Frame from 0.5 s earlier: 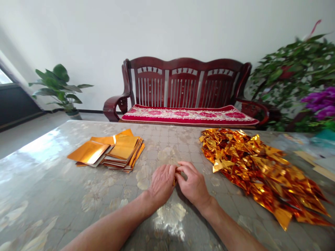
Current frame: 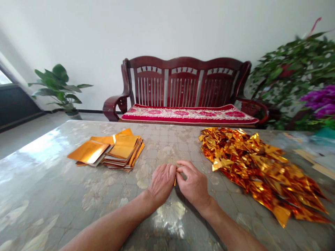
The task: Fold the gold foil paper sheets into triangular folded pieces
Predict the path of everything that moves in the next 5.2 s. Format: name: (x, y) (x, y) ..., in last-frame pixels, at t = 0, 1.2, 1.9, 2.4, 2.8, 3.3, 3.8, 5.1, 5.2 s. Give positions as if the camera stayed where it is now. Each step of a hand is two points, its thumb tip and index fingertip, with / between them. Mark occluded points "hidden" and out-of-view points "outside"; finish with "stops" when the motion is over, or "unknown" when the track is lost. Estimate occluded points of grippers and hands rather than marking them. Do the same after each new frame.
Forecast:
folded gold foil piece: (176, 175) (173, 173) (175, 172) (176, 171) (178, 174) (177, 172) (175, 171) (173, 167) (173, 168)
left hand: (172, 173)/(174, 174) (170, 173)/(174, 171) (179, 180)/(178, 179) (167, 167)/(174, 168) (170, 174)/(174, 175) (168, 171)/(168, 175) (168, 171)/(168, 174) (164, 167)/(163, 172) (165, 168)/(163, 172)
right hand: (180, 170)/(176, 173) (181, 168)/(178, 169) (185, 174)/(179, 174) (185, 172)/(181, 174) (184, 174)/(181, 176) (184, 173)/(179, 164) (183, 173)/(178, 173) (183, 169)/(179, 170) (183, 169)/(179, 171)

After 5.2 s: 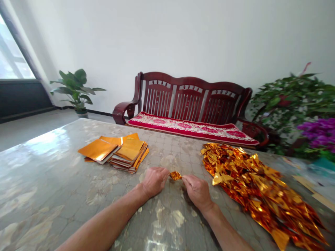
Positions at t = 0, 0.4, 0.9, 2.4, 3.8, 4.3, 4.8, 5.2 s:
folded gold foil piece: (175, 176) (176, 173) (197, 162) hidden hidden hidden hidden hidden
gold foil sheet with white back: (130, 149) (130, 149) (130, 149) (130, 149) (132, 145) (133, 147) (152, 156) (171, 171)
left hand: (167, 174)/(165, 179) (168, 172)/(166, 177) (166, 172)/(169, 164) (169, 172)/(167, 176) (139, 153)/(139, 152) (131, 155)/(131, 152) (146, 162)/(146, 164) (170, 180)/(169, 180)
right hand: (185, 178)/(181, 180) (187, 176)/(181, 173) (207, 169)/(202, 166) (189, 177)/(182, 179) (188, 177)/(182, 178) (188, 177)/(182, 177) (186, 175)/(180, 175) (181, 172)/(180, 172)

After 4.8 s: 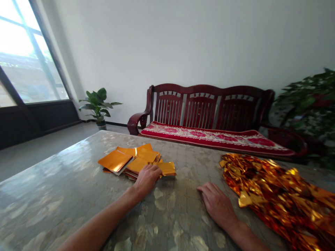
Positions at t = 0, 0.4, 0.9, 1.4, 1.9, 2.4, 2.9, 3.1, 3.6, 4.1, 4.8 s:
gold foil sheet with white back: (165, 169) (188, 187) (189, 183) (191, 182) (193, 182) (191, 182) stops
left hand: (160, 175)/(160, 177) (187, 197)/(186, 197) (189, 195)/(187, 195) (178, 187)/(179, 171) (188, 200)/(189, 195) (186, 191)/(182, 196) (185, 190)/(180, 194) (184, 190)/(179, 194) (183, 190)/(179, 193) (183, 190)/(178, 193) (182, 192)/(181, 188)
right hand: (205, 192)/(198, 191) (199, 188)/(198, 188) (201, 189)/(201, 182) (207, 191)/(199, 190) (198, 195)/(196, 197) (203, 194)/(201, 198) (203, 194)/(203, 199) (202, 194)/(202, 198) (201, 193)/(205, 199) (202, 193)/(205, 198) (202, 193)/(204, 195)

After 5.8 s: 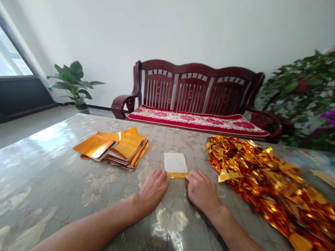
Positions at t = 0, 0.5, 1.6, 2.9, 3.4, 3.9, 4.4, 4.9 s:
left hand: (166, 184)/(167, 185) (171, 193)/(175, 193) (166, 170)/(172, 168) (170, 175)/(169, 178) (168, 173)/(167, 176) (167, 174)/(166, 176) (170, 175)/(169, 173) (166, 187)/(169, 184)
right hand: (192, 180)/(188, 183) (189, 172)/(191, 172) (189, 172)/(185, 172) (183, 176)/(185, 181) (183, 175)/(184, 179) (183, 175)/(184, 179) (183, 176)/(184, 177) (186, 181)/(180, 180)

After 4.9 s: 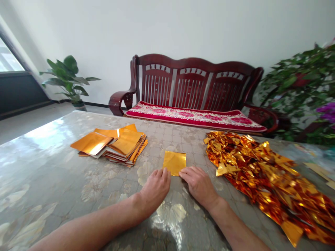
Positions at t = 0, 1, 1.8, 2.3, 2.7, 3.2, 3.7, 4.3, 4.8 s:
gold foil sheet with white back: (175, 163) (177, 162) (183, 162) (177, 167) (175, 165) (175, 163) stops
left hand: (165, 181)/(168, 178) (165, 165)/(162, 165) (174, 175)/(180, 170) (168, 163)/(172, 164) (170, 166)/(168, 167) (170, 166)/(172, 164) (169, 167)/(171, 168) (168, 170)/(167, 172) (168, 167)/(167, 170)
right hand: (184, 175)/(179, 175) (190, 176)/(186, 179) (183, 173)/(179, 169) (186, 172)/(180, 166) (180, 170)/(179, 168) (186, 167)/(184, 167) (186, 168)/(185, 169) (184, 172)/(182, 172) (183, 169)/(184, 173)

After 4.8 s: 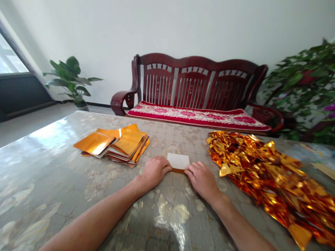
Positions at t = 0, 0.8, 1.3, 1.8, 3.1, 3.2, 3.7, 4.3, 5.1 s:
gold foil sheet with white back: (178, 162) (177, 163) (177, 163) (177, 162) (176, 170) (177, 170) (176, 172) (175, 172) (178, 175)
left hand: (170, 167)/(169, 170) (168, 165)/(165, 168) (169, 166)/(165, 166) (172, 176)/(173, 176) (168, 166)/(170, 167) (169, 165)/(172, 166) (168, 166)/(171, 159) (166, 162)/(171, 156) (169, 175)/(176, 173)
right hand: (186, 169)/(186, 173) (186, 168)/(187, 171) (186, 169)/(186, 168) (182, 174)/(179, 172) (179, 189)/(172, 191) (181, 184)/(171, 185) (179, 177)/(172, 174) (176, 178)/(172, 177) (185, 180)/(181, 174)

